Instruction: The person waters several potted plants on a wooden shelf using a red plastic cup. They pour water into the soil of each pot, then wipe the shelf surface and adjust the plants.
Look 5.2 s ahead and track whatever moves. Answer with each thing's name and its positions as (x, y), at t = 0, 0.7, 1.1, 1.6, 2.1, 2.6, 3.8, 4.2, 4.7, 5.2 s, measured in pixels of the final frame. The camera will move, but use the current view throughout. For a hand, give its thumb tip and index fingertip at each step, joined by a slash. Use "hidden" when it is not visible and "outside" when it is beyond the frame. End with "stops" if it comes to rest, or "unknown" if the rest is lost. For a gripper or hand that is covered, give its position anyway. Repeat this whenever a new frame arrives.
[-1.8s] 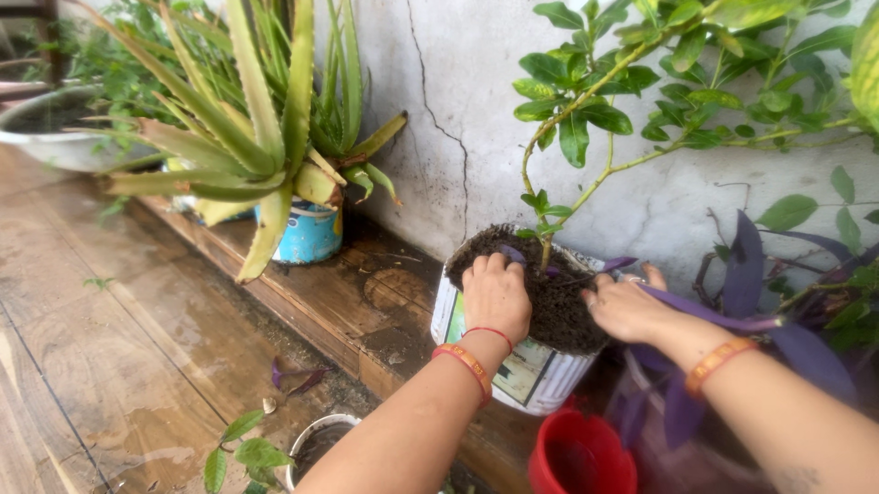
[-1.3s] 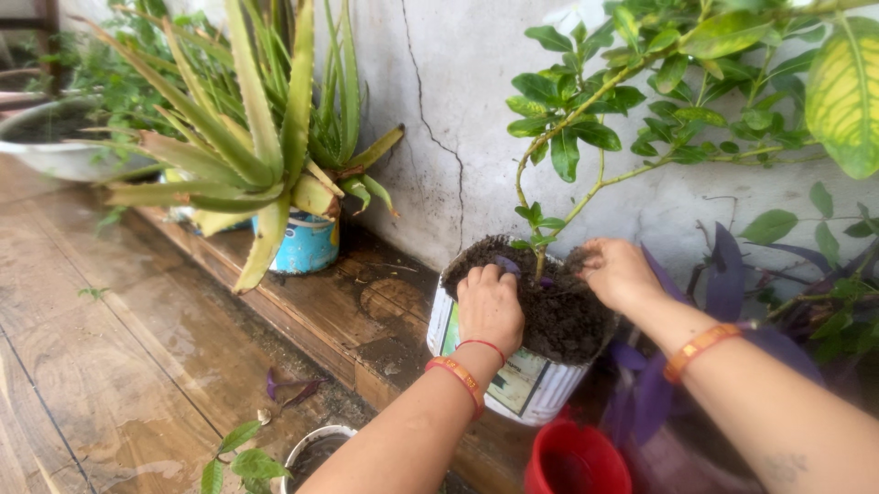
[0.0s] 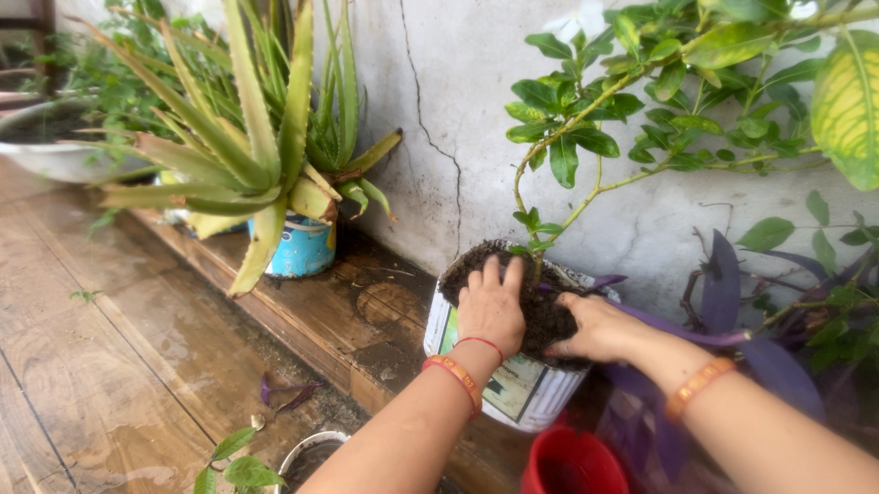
left hand: (507, 301)/(514, 267) (541, 338)/(556, 335) (495, 304)/(493, 298) (522, 259)/(538, 252) (537, 203)/(517, 192) (541, 266)/(540, 259) (558, 238)/(551, 251) (552, 246)/(547, 253) (564, 271)/(575, 254) (568, 282)/(565, 271)
right hand: (551, 348)/(559, 304) (563, 348)/(562, 321) (562, 289)/(563, 279) (582, 289)/(581, 270) (614, 293)/(612, 272) (599, 298)/(589, 275) (637, 274)/(619, 280) (620, 295)/(609, 274) (643, 282)/(624, 281) (632, 313)/(618, 291)

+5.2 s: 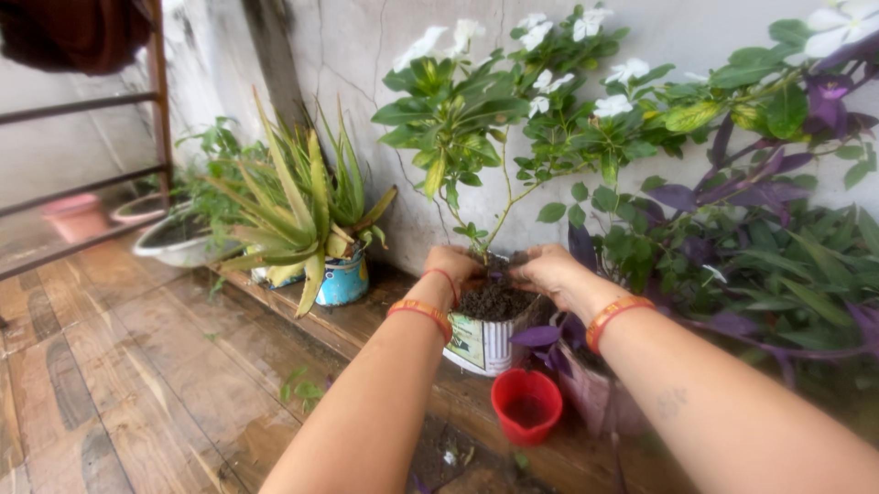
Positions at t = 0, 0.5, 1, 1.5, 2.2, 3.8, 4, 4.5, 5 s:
red plastic cup: (526, 406) (526, 406) (526, 406) (526, 406) (526, 406) (519, 387) (516, 384) (490, 314) (492, 246)
left hand: (485, 263)/(484, 257) (476, 271)/(476, 265) (477, 265)/(479, 258) (466, 268)/(474, 258) (469, 267)/(470, 257) (469, 286)/(476, 279) (468, 285)/(473, 276) (466, 278)/(468, 272) (482, 253)/(487, 247)
right hand: (514, 271)/(510, 260) (498, 259)/(499, 268) (492, 263)/(490, 255) (496, 267)/(497, 258) (494, 268)/(490, 259) (538, 397)/(537, 398) (538, 395)/(539, 398) (517, 310)/(522, 314) (486, 227)/(489, 224)

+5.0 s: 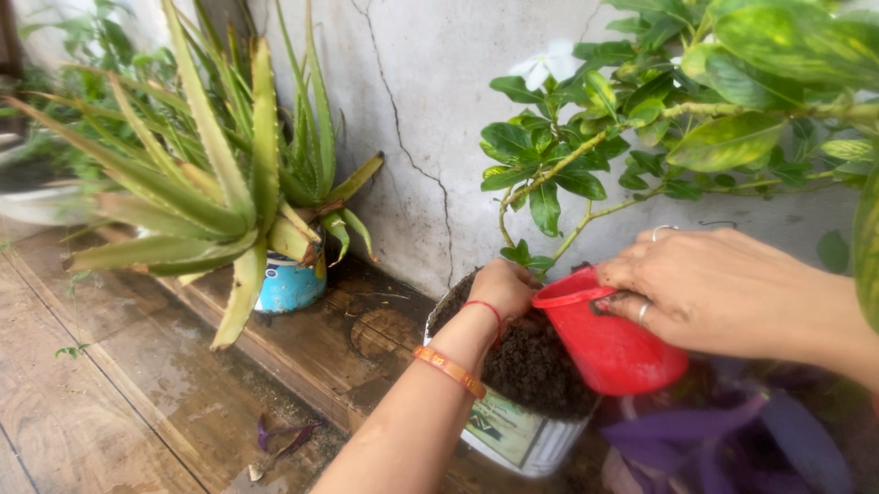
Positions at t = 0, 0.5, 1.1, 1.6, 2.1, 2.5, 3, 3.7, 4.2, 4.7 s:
red plastic cup: (614, 335) (621, 324) (616, 322) (620, 332) (612, 317) (631, 337) (644, 337) (622, 331) (615, 337) (589, 322)
left hand: (539, 299)/(546, 288) (552, 301)/(532, 299) (533, 307)/(537, 298) (517, 305)/(529, 301) (537, 304)/(529, 312) (532, 314)/(535, 308) (535, 301)/(538, 307) (541, 298)/(550, 310) (531, 298)/(539, 295) (540, 317)/(531, 285)
right hand: (622, 307)/(613, 291) (625, 287)/(621, 273) (614, 282)/(608, 271) (631, 299)/(617, 283) (609, 289)/(612, 269) (600, 315)/(625, 295) (621, 315)/(638, 290) (608, 311)/(620, 287) (609, 315)/(616, 287) (601, 296)/(618, 285)

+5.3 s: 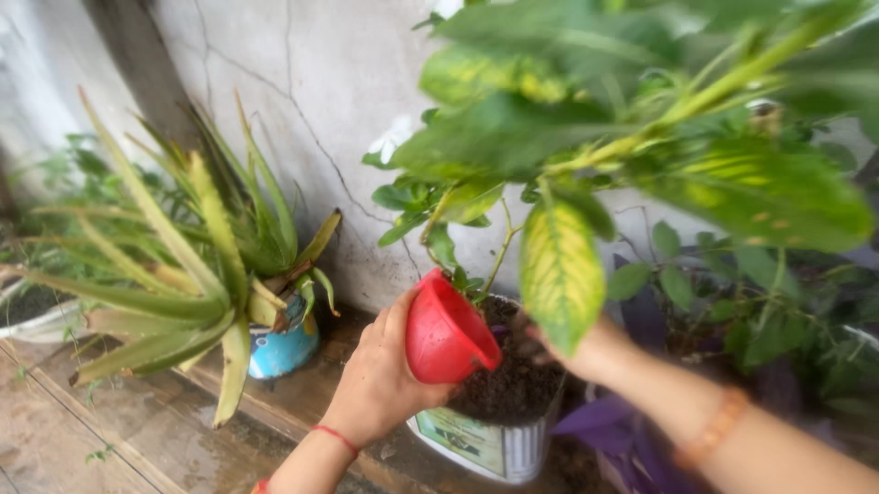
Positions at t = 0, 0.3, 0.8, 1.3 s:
red plastic cup: (448, 331) (451, 337) (455, 347) (445, 318)
left hand: (456, 389)/(413, 280) (453, 366)/(423, 309) (452, 391)/(427, 289) (463, 383)/(427, 263)
right hand: (533, 318)/(524, 312) (488, 313)/(482, 302) (499, 317)/(495, 324) (489, 331)/(486, 341)

